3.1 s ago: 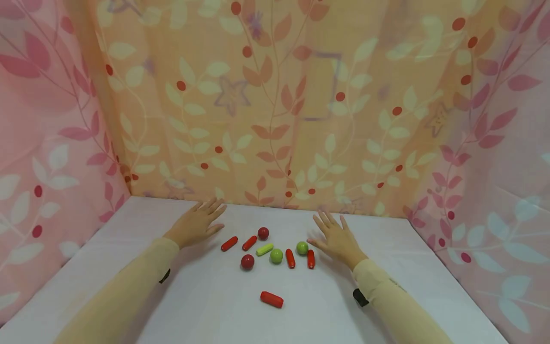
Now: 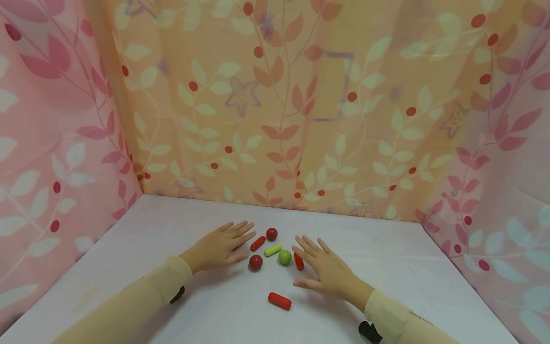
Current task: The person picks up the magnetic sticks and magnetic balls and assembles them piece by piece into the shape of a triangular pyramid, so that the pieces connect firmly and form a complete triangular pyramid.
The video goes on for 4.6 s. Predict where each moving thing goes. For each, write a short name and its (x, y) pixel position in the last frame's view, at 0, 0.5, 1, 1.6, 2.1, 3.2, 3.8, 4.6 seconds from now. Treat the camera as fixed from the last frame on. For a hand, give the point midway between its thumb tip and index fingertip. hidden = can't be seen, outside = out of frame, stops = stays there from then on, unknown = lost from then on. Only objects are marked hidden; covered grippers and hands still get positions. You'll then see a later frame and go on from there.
left hand: (249, 246) (251, 250) (254, 256) (257, 258) (258, 254) (257, 257) (256, 261) (256, 266)
right hand: (292, 266) (288, 274) (286, 282) (284, 289) (280, 291) (280, 295) (281, 302) (284, 303)

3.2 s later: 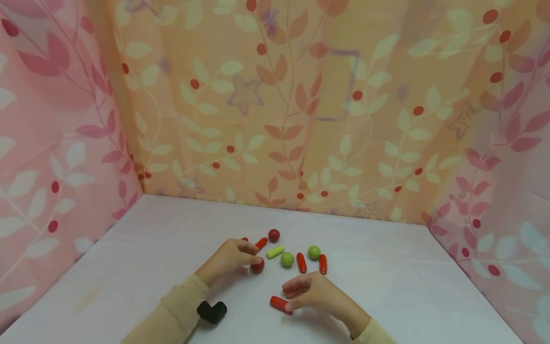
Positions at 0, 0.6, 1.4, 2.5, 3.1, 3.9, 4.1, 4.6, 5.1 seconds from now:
red magnetic stick: (281, 305) (281, 305) (282, 304) (287, 280) (286, 280) (285, 278) (286, 277) (289, 271) (289, 272)
red magnetic ball: (257, 265) (258, 265) (258, 270) (262, 269) (266, 270) (269, 271) stops
left hand: (259, 260) (258, 264) (258, 268) (262, 269) (266, 269) (268, 269) stops
right hand: (282, 300) (284, 307) (286, 308) (291, 285) (290, 283) (290, 281) (291, 279) (296, 270) (296, 271)

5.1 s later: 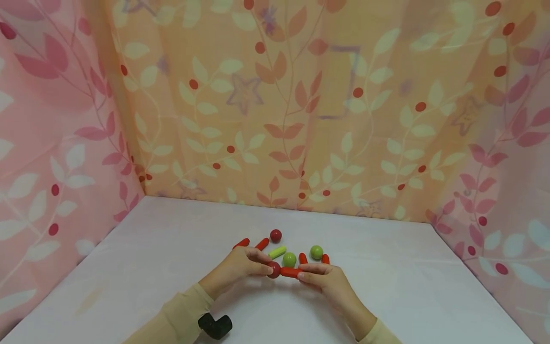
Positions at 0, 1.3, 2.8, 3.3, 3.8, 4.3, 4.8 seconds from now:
red magnetic ball: (273, 269) (275, 271) (279, 276) (279, 274) (280, 276) (282, 278) (285, 277)
left hand: (272, 269) (272, 271) (276, 277) (276, 274) (276, 276) (278, 279) (279, 279)
right hand: (298, 272) (299, 272) (298, 268) (291, 272) (284, 274) stops

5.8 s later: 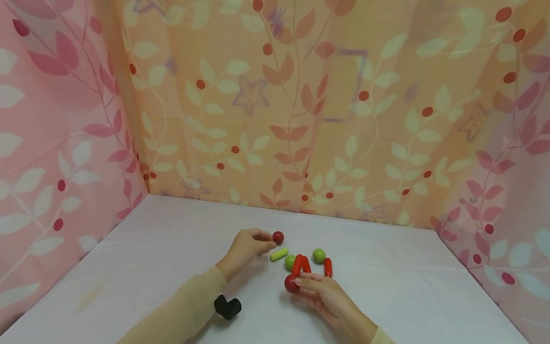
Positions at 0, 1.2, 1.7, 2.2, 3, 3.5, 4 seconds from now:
red magnetic stick: (297, 267) (295, 270) (295, 272) (294, 272) (290, 276) (287, 279) (285, 281)
red magnetic ball: (292, 283) (292, 290) (291, 291) (291, 292) (289, 298) (289, 300) (289, 303)
red magnetic ball: (278, 238) (278, 238) (278, 239) (276, 237) (276, 248) (275, 254) (277, 260)
left hand: (273, 244) (276, 228) (279, 234) (278, 235) (275, 245) (274, 251) (274, 257)
right hand: (297, 278) (294, 284) (292, 286) (292, 286) (289, 292) stops

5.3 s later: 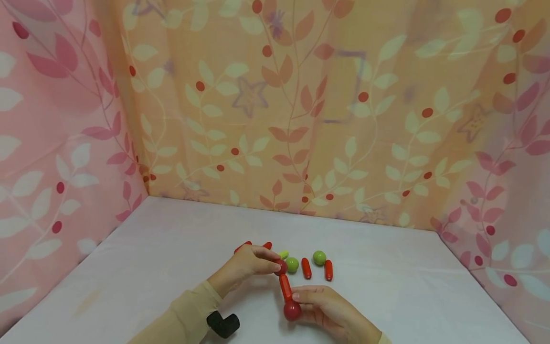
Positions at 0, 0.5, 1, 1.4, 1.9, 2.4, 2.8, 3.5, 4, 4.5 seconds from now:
red magnetic stick: (242, 247) (242, 247) (242, 247) (242, 247) (242, 247) (242, 247) (242, 247) (243, 249) (246, 247) (258, 262)
left hand: (279, 265) (280, 266) (280, 267) (277, 264) (259, 243) (246, 239) (244, 244) (242, 251) (242, 251) (254, 264)
right hand: (287, 296) (286, 290) (282, 289) (284, 288) (286, 286) stops

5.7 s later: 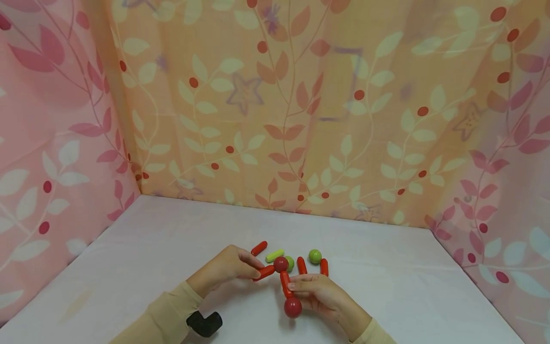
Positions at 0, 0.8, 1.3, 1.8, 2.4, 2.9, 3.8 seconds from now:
red magnetic stick: (286, 285) (288, 283) (288, 282) (288, 283) (290, 284) (295, 282) (319, 288)
red magnetic ball: (293, 307) (292, 306) (292, 304) (293, 305) (293, 308) (298, 305) (321, 311)
red magnetic ball: (281, 265) (283, 262) (283, 261) (284, 262) (286, 263) (293, 261) (317, 268)
red magnetic stick: (264, 273) (266, 271) (267, 271) (267, 272) (270, 273) (275, 270) (299, 274)
left hand: (260, 275) (263, 273) (264, 272) (265, 272) (267, 274) (271, 262) (289, 260)
right hand: (285, 283) (286, 281) (286, 281) (286, 280) (288, 280) (293, 279) (317, 285)

